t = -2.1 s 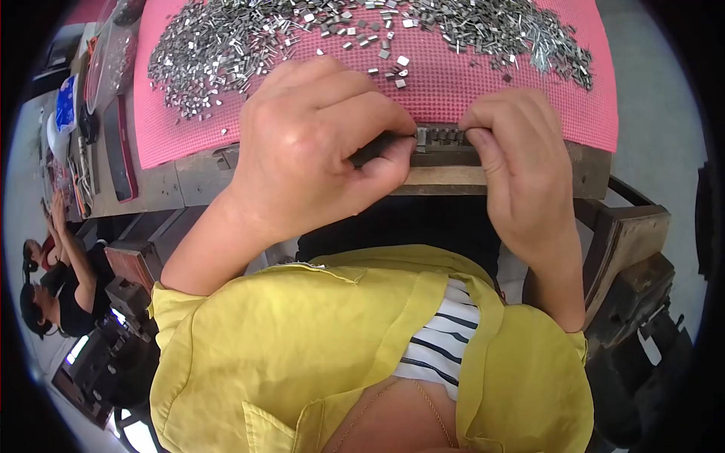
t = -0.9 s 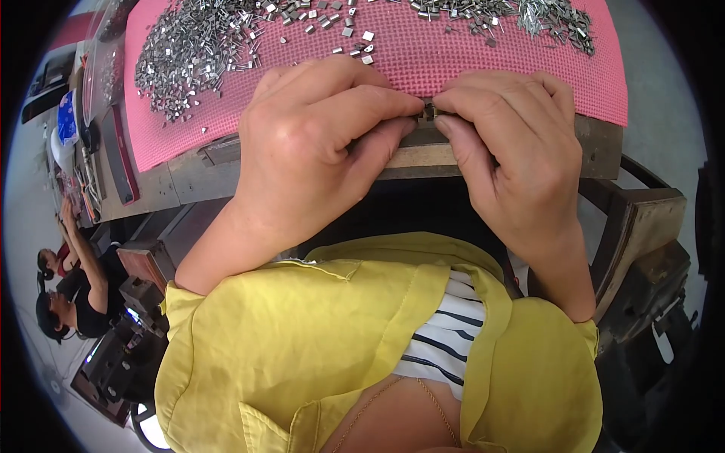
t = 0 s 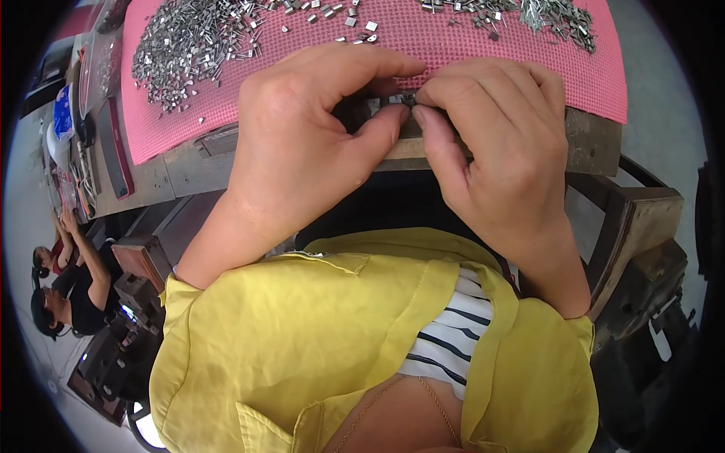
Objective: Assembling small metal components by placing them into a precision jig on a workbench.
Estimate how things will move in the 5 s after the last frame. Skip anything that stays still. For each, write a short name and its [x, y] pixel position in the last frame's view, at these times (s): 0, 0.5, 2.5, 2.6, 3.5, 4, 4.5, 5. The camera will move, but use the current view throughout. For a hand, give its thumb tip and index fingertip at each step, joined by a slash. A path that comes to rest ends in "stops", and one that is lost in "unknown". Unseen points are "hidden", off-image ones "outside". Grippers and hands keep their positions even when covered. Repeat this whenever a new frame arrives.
left hand: [390, 112]/[404, 67] [366, 108]/[393, 43] [342, 2]/outside [340, 3]/outside [328, 10]/[335, 0] [310, 67]/[313, 54] [316, 88]/[323, 56] [316, 81]/[319, 61]
right hand: [438, 113]/[433, 99] [433, 99]/[429, 85] unknown

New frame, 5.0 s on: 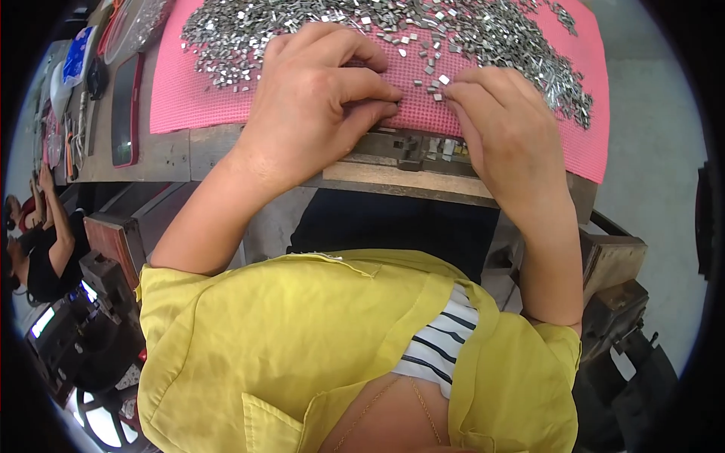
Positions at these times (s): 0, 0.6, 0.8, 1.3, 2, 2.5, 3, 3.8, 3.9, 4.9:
small narrow metal link: [395, 103] [399, 105] [398, 104] [394, 106] [471, 150] [477, 151] [479, 152] hidden hidden hidden
left hand: [372, 107]/[384, 91] [376, 108]/[388, 97] [372, 107]/[386, 94] [370, 107]/[379, 93] [447, 148]/[460, 137] [451, 150]/[465, 138] [449, 154]/[466, 141] [399, 101]/[383, 21] [380, 88]/[367, 22] [385, 71]/[390, 58]
right hand: [463, 106]/[457, 89] [468, 73]/[463, 66] [463, 76]/[458, 73] [452, 80]/[449, 69] [506, 165]/[515, 157] [493, 165]/[501, 149] [500, 160]/[505, 151] [486, 157]/[483, 135] [488, 154]/[486, 136] [456, 93]/[444, 81]

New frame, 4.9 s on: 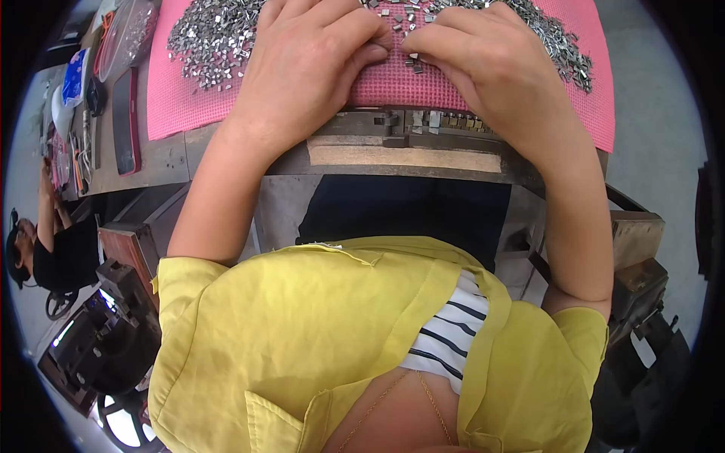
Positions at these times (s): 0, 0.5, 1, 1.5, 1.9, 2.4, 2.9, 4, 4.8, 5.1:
long steel jig with hinged lever: [449, 127] [449, 127] [449, 127] [449, 127] [449, 127] [449, 127] [449, 127] [456, 141] [471, 125] [478, 142]
left hand: [370, 52]/[373, 38] [374, 65]/[377, 49] [367, 69]/[373, 52] [367, 68]/[363, 59] [393, 74]/[392, 65] [468, 128]/[479, 123] [456, 135]/[480, 111] [262, 188]/[191, 177] [468, 144]/[511, 80] [458, 153]/[513, 127]
right hand: [444, 65]/[430, 55] [429, 49]/[421, 45] [444, 63]/[429, 57] [421, 59]/[424, 54] [536, 102]/[536, 91] [507, 137]/[517, 131] [504, 140]/[516, 132] [498, 146]/[517, 121] [504, 181]/[532, 141] [496, 187]/[516, 174]

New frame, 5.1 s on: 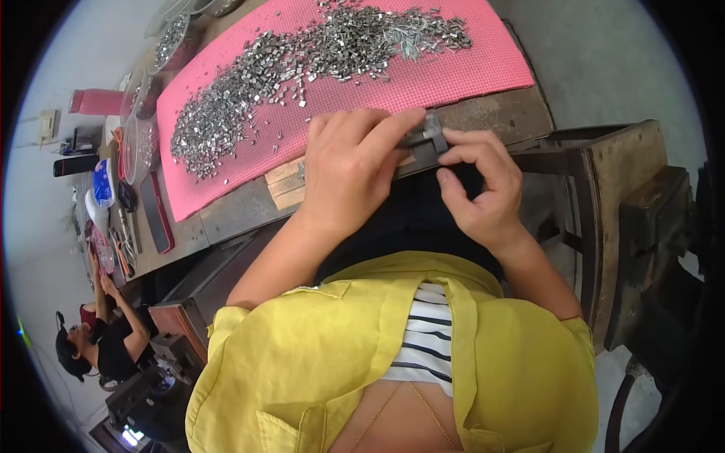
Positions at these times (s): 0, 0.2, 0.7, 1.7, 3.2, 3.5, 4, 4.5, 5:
long steel jig with hinged lever: [408, 139] [395, 131] [379, 138] [381, 135] [404, 123] [370, 137] stops
left hand: [397, 156]/[417, 111] [395, 140]/[407, 104] [357, 88]/[361, 79] [363, 100]/[362, 93] [377, 136]/[385, 116] [334, 78]/[340, 60] [338, 106]/[353, 92] [349, 89]/[347, 81] [343, 98]/[339, 94]
right hand: [442, 170]/[446, 148] [449, 142]/[452, 119] [469, 53]/[475, 46] [433, 117]/[427, 108] [437, 114]/[417, 104] [385, 72]/[363, 63] [433, 100]/[413, 94] [442, 88]/[428, 75] [414, 77]/[419, 75]

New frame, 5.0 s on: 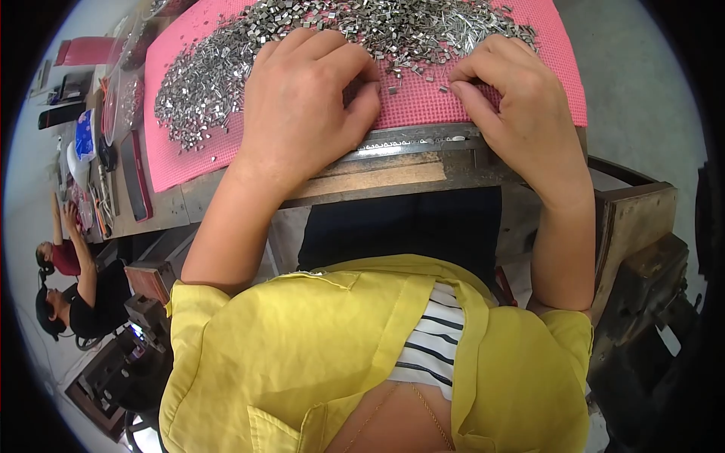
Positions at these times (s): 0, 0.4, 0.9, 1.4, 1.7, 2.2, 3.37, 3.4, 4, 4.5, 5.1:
long steel jig with hinged lever: [399, 143] [397, 143] [397, 143] [444, 137] [441, 137] [439, 137] hidden hidden [457, 139] [394, 138] [385, 139]
left hand: [368, 85]/[364, 78] [368, 98]/[370, 88] [366, 93]/[368, 85] [422, 140]/[421, 133] [415, 136]/[416, 128] [417, 138]/[418, 129] [269, 117]/[264, 112] [271, 120]/[267, 115] [265, 128]/[259, 130] [270, 122]/[261, 118] [361, 140]/[353, 132]
right hand: [460, 81]/[466, 80] [468, 122]/[465, 117] [455, 135]/[452, 128] [466, 128]/[457, 117] [460, 125]/[455, 118] [463, 127]/[457, 118] [320, 98]/[316, 97] [320, 97]/[318, 98] [306, 104]/[307, 101] [429, 114]/[420, 110] [408, 143]/[399, 135]

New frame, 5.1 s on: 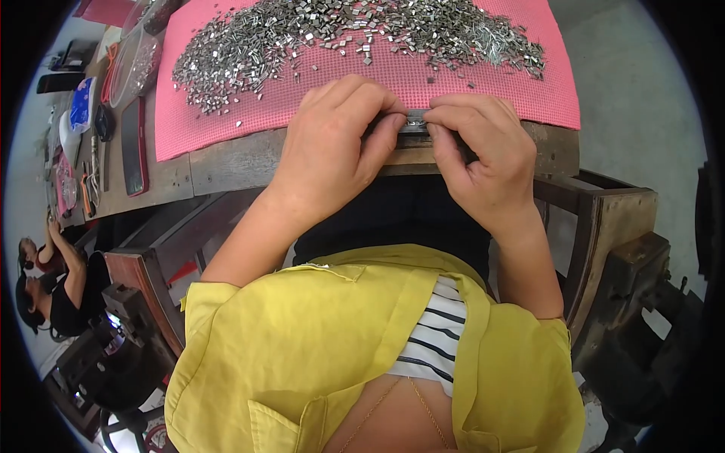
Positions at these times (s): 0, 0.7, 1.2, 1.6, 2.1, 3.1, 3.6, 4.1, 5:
left hand: [395, 123]/[390, 114] [396, 127]/[391, 121] [387, 126]/[393, 114] [391, 121]/[395, 105] [277, 82]/[281, 63] [299, 90]/[291, 84] [326, 83]/[322, 77] [405, 126]/[400, 117] [362, 95]/[360, 78]
right hand: [438, 130]/[436, 120] [428, 129]/[427, 116] [426, 134]/[426, 121] [432, 129]/[424, 109] [429, 105]/[419, 91] [458, 112]/[455, 104] [444, 127]/[444, 119] [439, 132]/[435, 120] [471, 122]/[466, 109]

